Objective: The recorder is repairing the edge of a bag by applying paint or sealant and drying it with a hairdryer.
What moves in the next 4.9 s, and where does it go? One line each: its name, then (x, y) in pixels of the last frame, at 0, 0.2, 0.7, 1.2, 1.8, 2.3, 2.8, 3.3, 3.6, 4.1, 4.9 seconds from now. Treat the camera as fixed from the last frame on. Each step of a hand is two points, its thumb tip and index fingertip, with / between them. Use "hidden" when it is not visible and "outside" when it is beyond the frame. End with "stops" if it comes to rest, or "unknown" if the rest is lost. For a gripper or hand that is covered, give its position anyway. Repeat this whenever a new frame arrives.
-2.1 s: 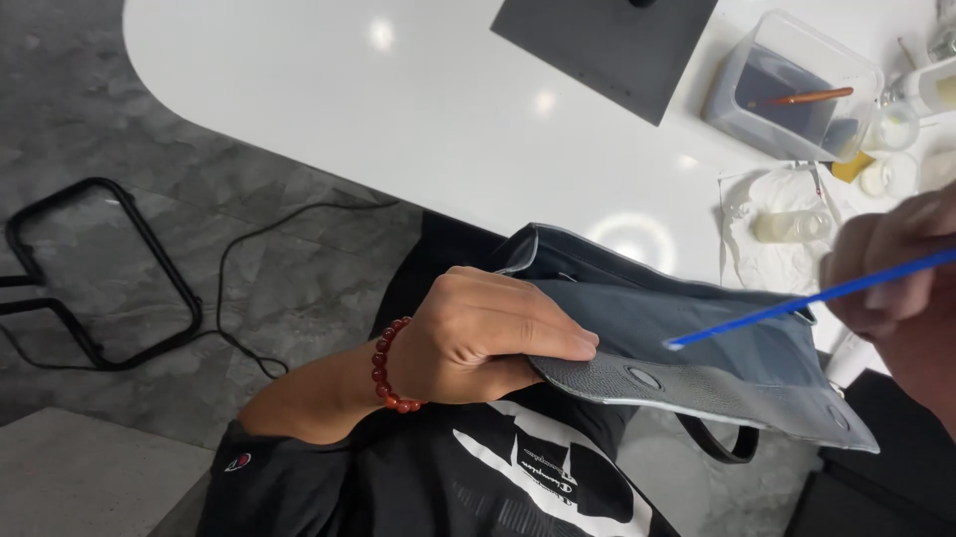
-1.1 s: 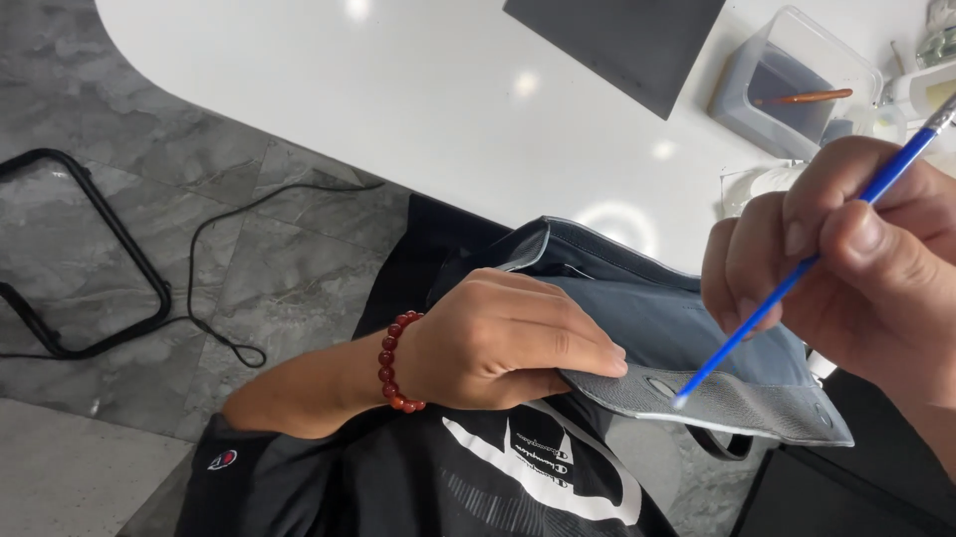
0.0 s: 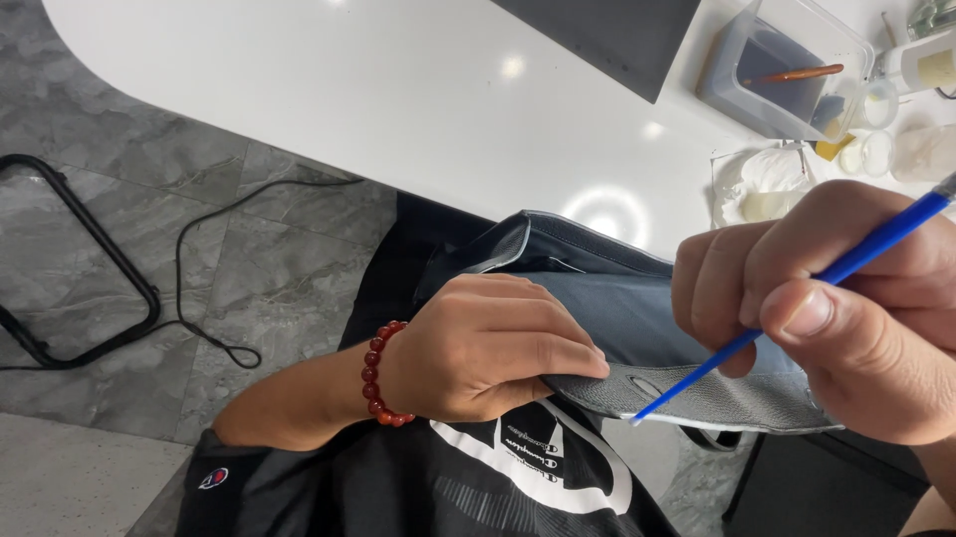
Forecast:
blue-handled paintbrush: (829, 277) (821, 276) (820, 276) (817, 274) (814, 273) (808, 270) (808, 267) (804, 270) (796, 269) (788, 266) (787, 268)
right hand: (798, 294)/(768, 305) (786, 295)/(758, 306) (777, 296)/(752, 305) (777, 293)/(749, 306) (774, 287)/(751, 303) (770, 289)/(746, 299) (764, 285)/(745, 297) (758, 288)/(741, 299) (752, 287)/(735, 298) stops

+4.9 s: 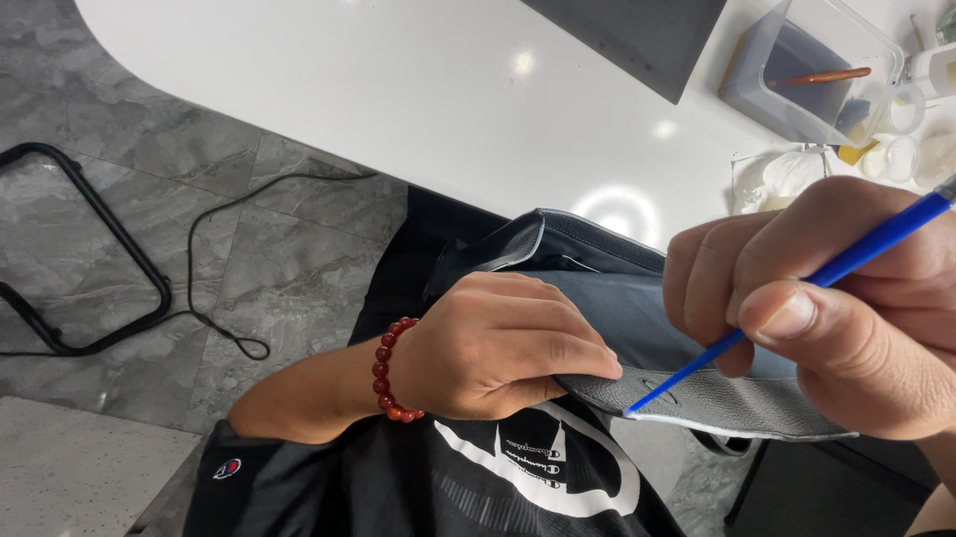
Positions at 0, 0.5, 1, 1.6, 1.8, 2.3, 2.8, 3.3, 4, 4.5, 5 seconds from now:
dark blue-gray leather bag: (648, 321) (648, 321) (649, 322) (646, 322) (648, 321) (645, 322) (657, 319) (690, 336) (685, 361) (652, 364) (713, 339)
blue-handled paintbrush: (822, 277) (821, 280) (828, 283) (818, 278) (825, 280) (819, 277) (867, 248) outside (902, 227) (948, 217) (918, 299)
left hand: (585, 389)/(611, 370) (587, 391)/(614, 372) (587, 390)/(618, 373) (586, 391)/(616, 371) (586, 390)/(616, 371) (587, 388)/(612, 371) (608, 379)/(602, 355) (590, 373)/(605, 354) (523, 377)/(519, 381) (489, 391)/(488, 388) (565, 388)/(582, 367)
right hand: (781, 298)/(754, 306) (777, 296)/(755, 306) (782, 300)/(755, 308) (773, 299)/(749, 305) (775, 299)/(753, 309) (770, 295)/(749, 305) (920, 186)/(862, 217) outside (873, 214)/(867, 225) (918, 211)/(912, 223) (953, 228)/(910, 232)

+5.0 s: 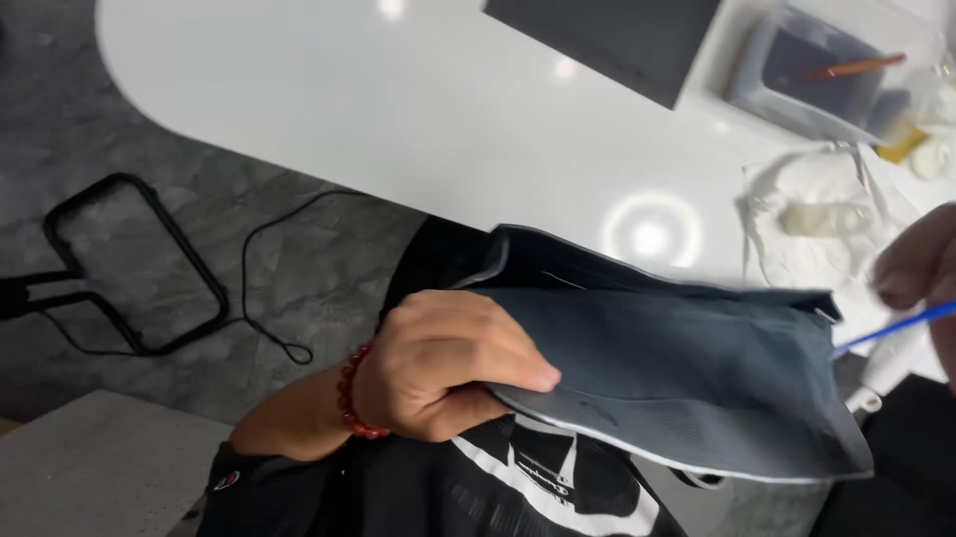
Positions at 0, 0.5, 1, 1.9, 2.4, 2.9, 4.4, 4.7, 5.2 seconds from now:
dark blue-gray leather bag: (665, 355) (553, 326) (527, 312) (520, 313) (510, 312) stops
blue-handled paintbrush: (929, 315) (580, 193) (571, 199) (553, 198) (546, 196) (547, 202) (557, 206) (579, 206) (576, 211)
left hand: (523, 398)/(536, 379) (505, 388)/(515, 370) (501, 384)/(510, 372) (500, 395)/(509, 374) stops
right hand: outside/(920, 241) (574, 208)/(569, 262) (547, 232)/(552, 275) (528, 233)/(532, 282) (521, 232)/(526, 278) (520, 236)/(528, 280) (526, 234)/(537, 274) (558, 216)/(562, 272) (558, 236)/(546, 276)

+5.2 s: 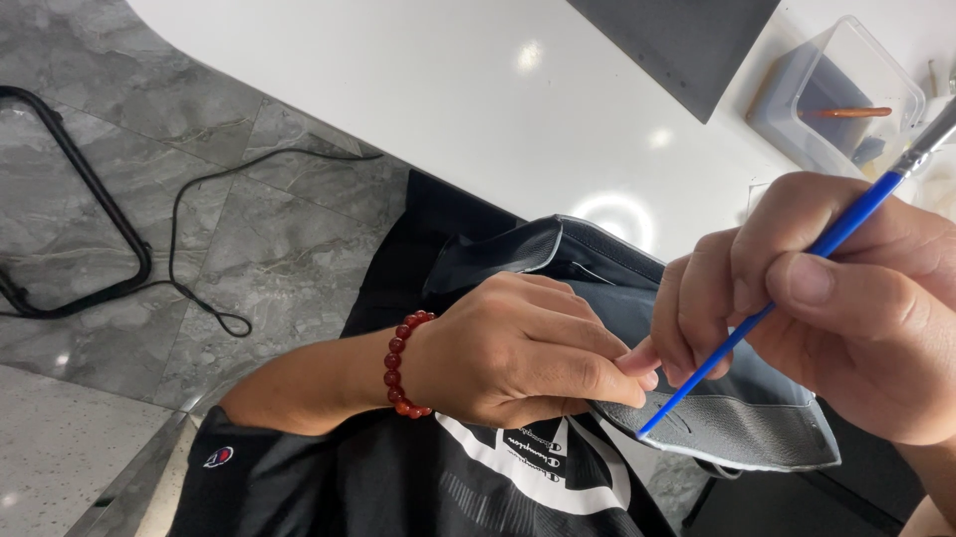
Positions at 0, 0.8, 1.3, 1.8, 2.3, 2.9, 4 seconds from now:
dark blue-gray leather bag: (642, 328) (641, 327) (643, 328) (643, 329) (642, 329) (641, 327) (735, 394)
blue-handled paintbrush: (819, 251) (819, 250) (825, 251) (833, 258) (829, 257) (829, 253) outside
left hand: (617, 421)/(636, 401) (617, 418)/(636, 400) (617, 417)/(639, 398) (617, 416)/(642, 397) (618, 420)/(641, 399) (616, 415)/(641, 401) (597, 433)/(630, 410)
right hand: (785, 272)/(758, 310) (785, 268)/(755, 302) (789, 263)/(763, 303) (805, 275)/(766, 305) (807, 273)/(767, 296) (805, 271)/(770, 291) outside

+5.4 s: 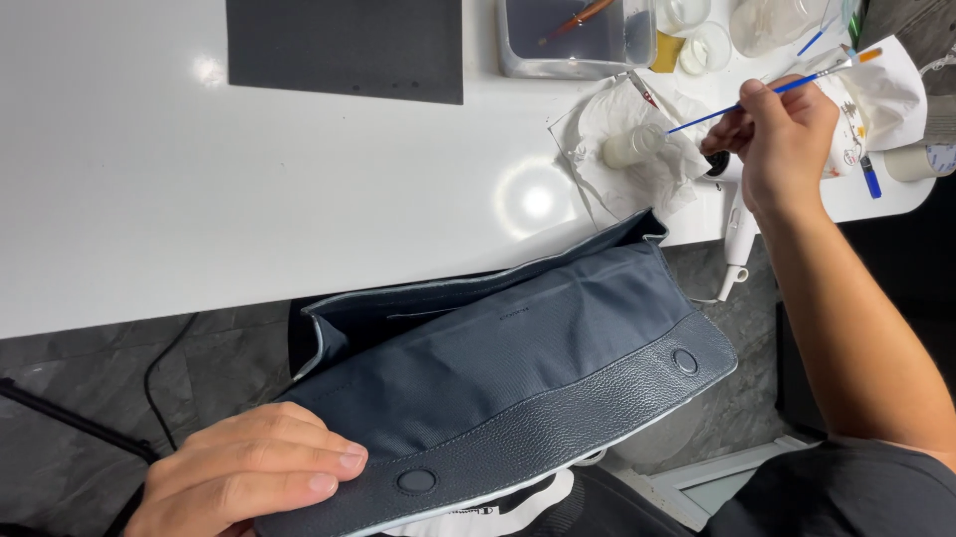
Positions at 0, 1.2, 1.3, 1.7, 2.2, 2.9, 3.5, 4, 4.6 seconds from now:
dark blue-gray leather bag: (500, 373) (324, 394) (323, 393) (324, 407) (315, 415) (314, 409) (281, 385) stops
blue-handled paintbrush: (777, 91) (246, 292) (241, 289) (231, 288) (203, 302) (183, 312) (230, 305) (258, 324) (245, 334)
left hand: (272, 506)/(323, 470) (323, 462)/(311, 451) (322, 461)/(311, 449) (314, 462)/(307, 448) (310, 469)/(301, 454) (321, 468)/(300, 459) (320, 474)/(294, 464) (310, 484)/(306, 471) (319, 489)/(312, 477)
right hand: (752, 85)/(743, 109) (240, 319)/(285, 362) (239, 317)/(275, 362) (234, 319)/(266, 364) (208, 327)/(237, 370) (183, 331)/(223, 376) (224, 313)/(261, 361) (245, 339)/(287, 369) (225, 345)/(276, 367)

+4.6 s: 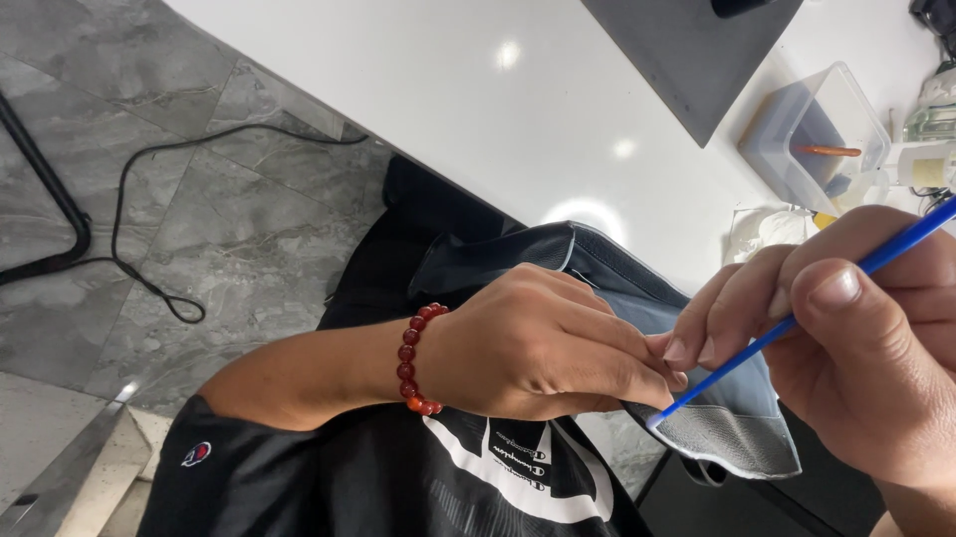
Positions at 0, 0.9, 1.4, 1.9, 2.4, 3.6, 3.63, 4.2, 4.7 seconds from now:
dark blue-gray leather bag: (645, 321) (641, 326) (645, 324) (658, 335) (765, 425) (676, 416) (684, 416) (788, 426) (807, 426)
blue-handled paintbrush: (851, 273) (820, 283) (838, 294) (924, 288) outside (908, 284) (890, 274) (845, 228) (845, 228)
left hand: (639, 419)/(666, 405) (641, 423)/(661, 406) (643, 427)/(658, 409) (632, 420)/(661, 406) (629, 424)/(657, 407) (523, 402)/(569, 387) (534, 414)/(579, 392) (621, 431)/(634, 415) (648, 448)/(667, 446)
right hand: (827, 272)/(771, 305) (826, 267)/(771, 306) (847, 270)/(799, 306) (909, 258)/(847, 307) outside (866, 263)/(869, 261) (848, 254)/(855, 250) (864, 299)/(909, 261) outside/(610, 503)

